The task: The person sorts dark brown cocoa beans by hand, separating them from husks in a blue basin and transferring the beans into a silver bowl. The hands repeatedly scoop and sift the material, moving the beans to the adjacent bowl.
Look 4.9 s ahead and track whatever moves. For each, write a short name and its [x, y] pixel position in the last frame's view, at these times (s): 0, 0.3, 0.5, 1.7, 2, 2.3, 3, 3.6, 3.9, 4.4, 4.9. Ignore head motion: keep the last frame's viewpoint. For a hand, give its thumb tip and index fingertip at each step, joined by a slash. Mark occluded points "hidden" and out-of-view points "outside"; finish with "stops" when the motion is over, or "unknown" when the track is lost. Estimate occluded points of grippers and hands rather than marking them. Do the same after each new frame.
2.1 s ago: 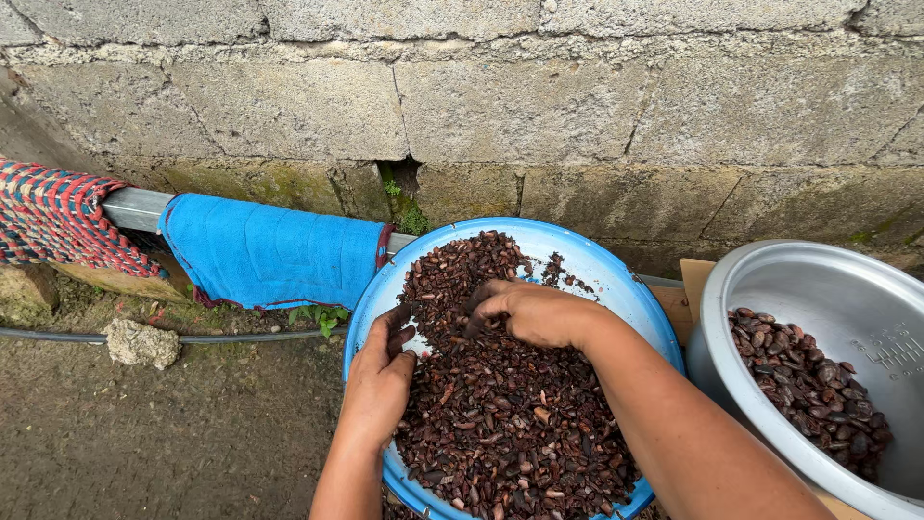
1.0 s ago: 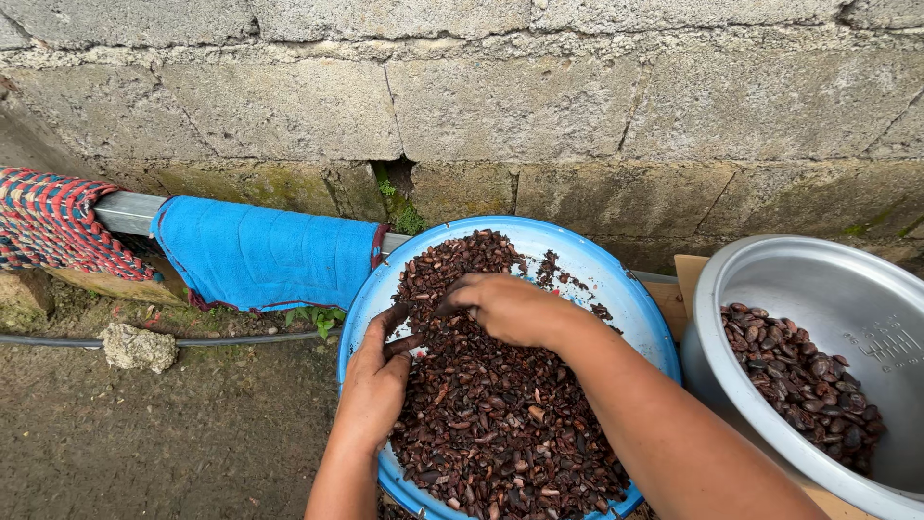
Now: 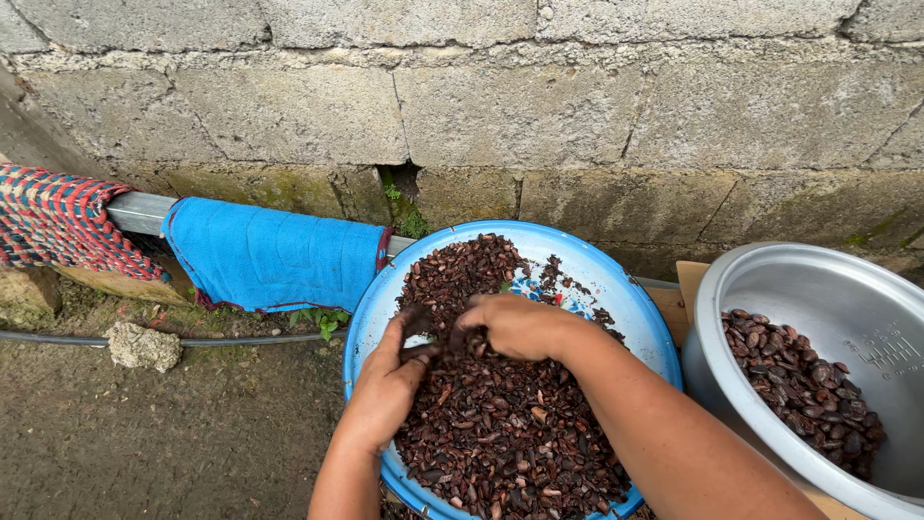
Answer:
pile of broken cocoa beans and husks: [502, 396] [513, 399] [515, 396] [504, 392] [505, 388] [505, 391] [508, 389] [505, 391] [511, 387] [528, 388] [511, 393]
left hand: [421, 359]/[417, 308] [411, 355]/[415, 308] [410, 354]/[412, 310] [428, 294]/[410, 266] [473, 306]/[474, 282] [425, 269]/[434, 253] [474, 287]/[472, 255] [452, 260]/[444, 241] [485, 259]/[474, 237] [541, 355]/[538, 338] [502, 240]/[493, 231]
right hand: [502, 338]/[458, 341] [548, 343]/[525, 340] [547, 338]/[534, 323] [609, 351]/[601, 332] [610, 347]/[603, 332] [610, 346]/[600, 332] [612, 346]/[600, 332] [612, 345]/[601, 330] stops

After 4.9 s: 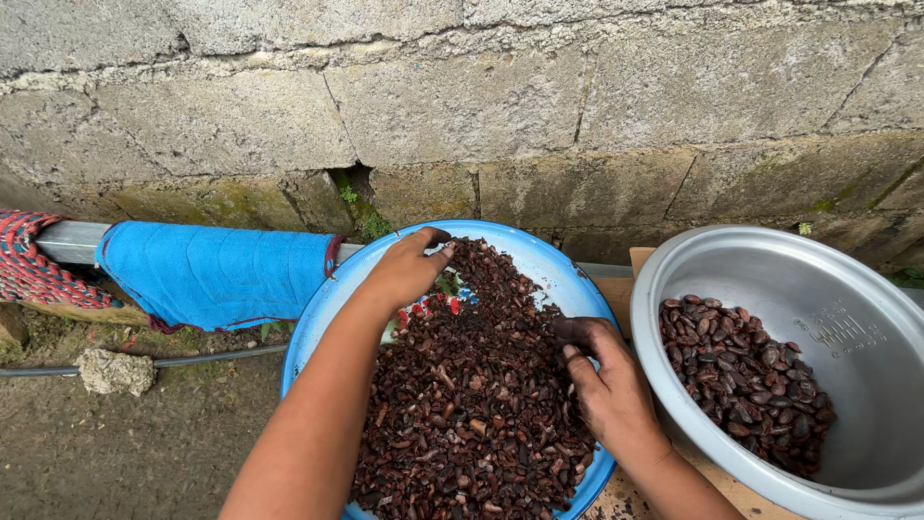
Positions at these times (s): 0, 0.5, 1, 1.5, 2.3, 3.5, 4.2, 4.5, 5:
pile of broken cocoa beans and husks: [474, 404] [482, 398] [479, 407] [470, 403] [457, 398] [463, 381] [461, 380] [460, 385] [453, 394]
left hand: [452, 247]/[445, 237] [508, 256]/[489, 236] [539, 362]/[535, 346] [414, 436]/[423, 397] [402, 472]/[377, 377] [369, 406]/[357, 342] [355, 402]/[350, 350] [357, 401]/[348, 355] [359, 404]/[355, 366]
right hand: [568, 352]/[555, 330] [573, 344]/[560, 324] [577, 341]/[561, 322] [578, 341]/[566, 319] [470, 515]/[447, 399] [474, 349]/[476, 336] [481, 447]/[484, 414] [489, 435]/[492, 412] [520, 438]/[530, 416]

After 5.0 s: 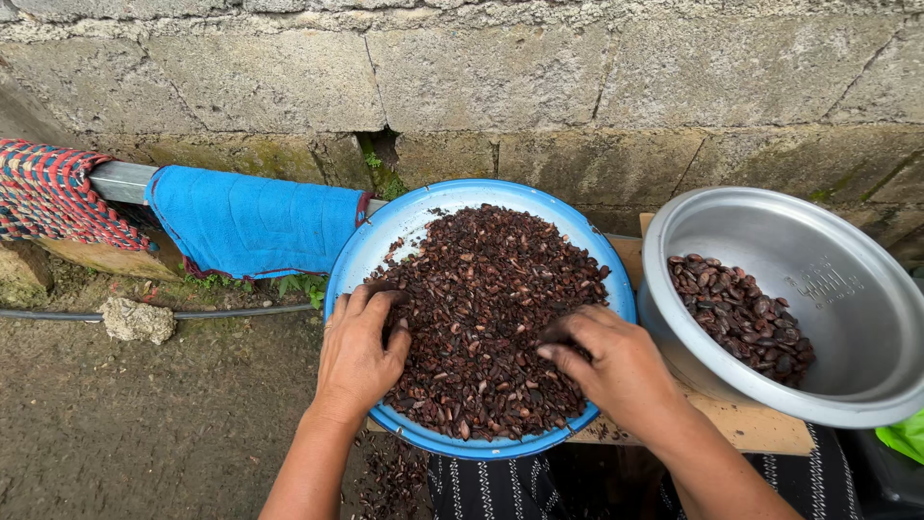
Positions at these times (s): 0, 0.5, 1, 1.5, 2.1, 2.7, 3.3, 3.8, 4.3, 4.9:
left hand: [400, 328]/[397, 296] [526, 411]/[485, 339] [548, 391]/[511, 314] [447, 344]/[410, 309] [443, 344]/[423, 312] [458, 348]/[427, 311] [455, 348]/[425, 310] [456, 351]/[431, 308] [504, 363]/[493, 344] [500, 351]/[499, 335]
right hand: [544, 356]/[553, 340] [735, 295]/[752, 283] [639, 364]/[638, 346] [596, 328]/[590, 303] [510, 346]/[511, 337] [610, 336]/[613, 315] [655, 323]/[660, 302] [523, 375]/[529, 349] [545, 356]/[537, 344] [551, 347]/[542, 338]

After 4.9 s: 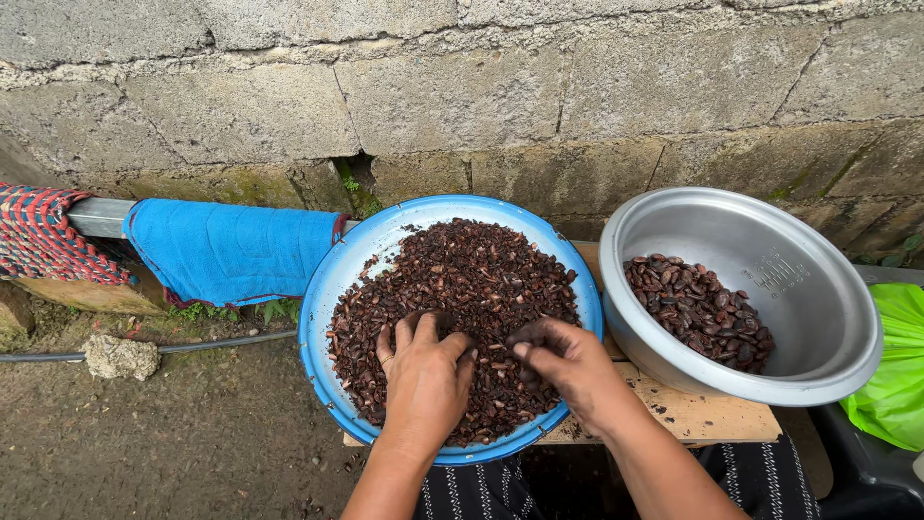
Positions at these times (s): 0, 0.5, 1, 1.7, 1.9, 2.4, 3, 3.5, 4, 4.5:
left hand: [471, 357]/[470, 341] [489, 351]/[479, 344] [484, 362]/[487, 336] [457, 357]/[449, 329] [464, 358]/[457, 337] [544, 415]/[535, 392] [530, 445]/[524, 423] [419, 441]/[422, 402] [400, 419]/[392, 408] [390, 409]/[384, 398]
right hand: [521, 350]/[513, 343] [507, 337]/[497, 338] [513, 338]/[512, 334] [498, 376]/[503, 342] [500, 362]/[513, 360] [580, 374]/[564, 371] [578, 450]/[584, 447] [463, 448]/[464, 421] [458, 432]/[464, 414] [433, 416]/[434, 399]

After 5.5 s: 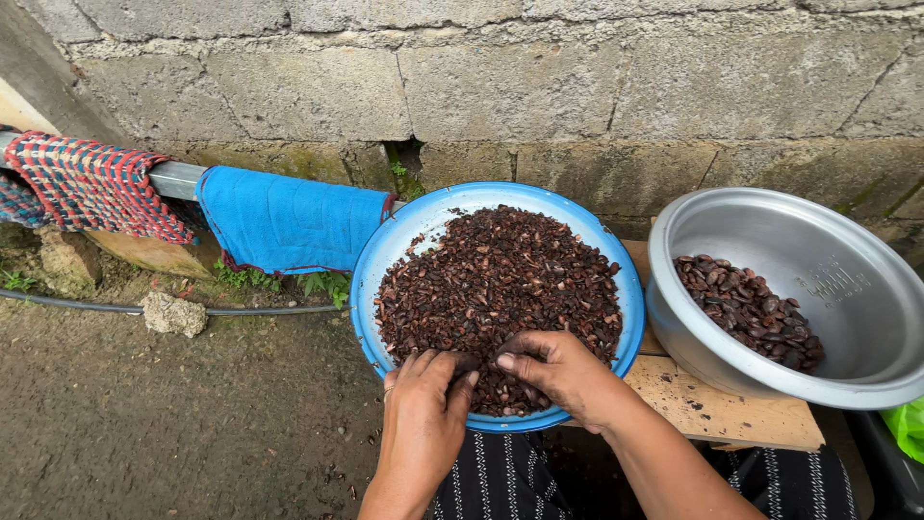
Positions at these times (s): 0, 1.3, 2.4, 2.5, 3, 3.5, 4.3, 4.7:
left hand: [470, 379]/[466, 364] [523, 361]/[519, 346] [530, 342]/[523, 333] [525, 340]/[524, 333] [524, 340]/[522, 336] [532, 353]/[535, 335] [560, 372]/[560, 346] [565, 365]/[574, 340]
right hand: [501, 363]/[497, 368] [560, 336]/[551, 301] [541, 335]/[536, 324] [539, 336]/[534, 325] [540, 340]/[533, 330] [599, 424]/[596, 412] [589, 361]/[588, 342] [609, 379]/[613, 363]

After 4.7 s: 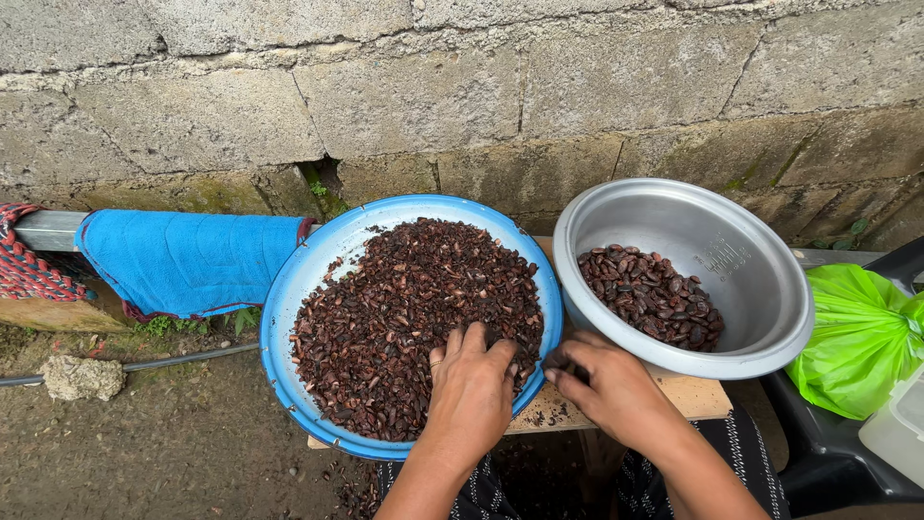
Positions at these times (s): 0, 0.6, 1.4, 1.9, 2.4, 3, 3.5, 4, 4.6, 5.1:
left hand: [506, 374]/[513, 349] [504, 358]/[506, 337] [469, 343]/[471, 328] [515, 353]/[517, 334] [521, 359]/[522, 343] [514, 359]/[518, 338] [510, 351]/[510, 333] [531, 419]/[530, 414] [508, 356]/[508, 334] [505, 350]/[506, 330]
right hand: [549, 382]/[553, 365] [556, 403]/[555, 380] [529, 366]/[535, 351] [557, 390]/[561, 374] [559, 401]/[563, 386] [561, 425]/[554, 391] [562, 412]/[562, 386] [540, 355]/[543, 326] [543, 360]/[549, 332] [543, 365]/[549, 337]

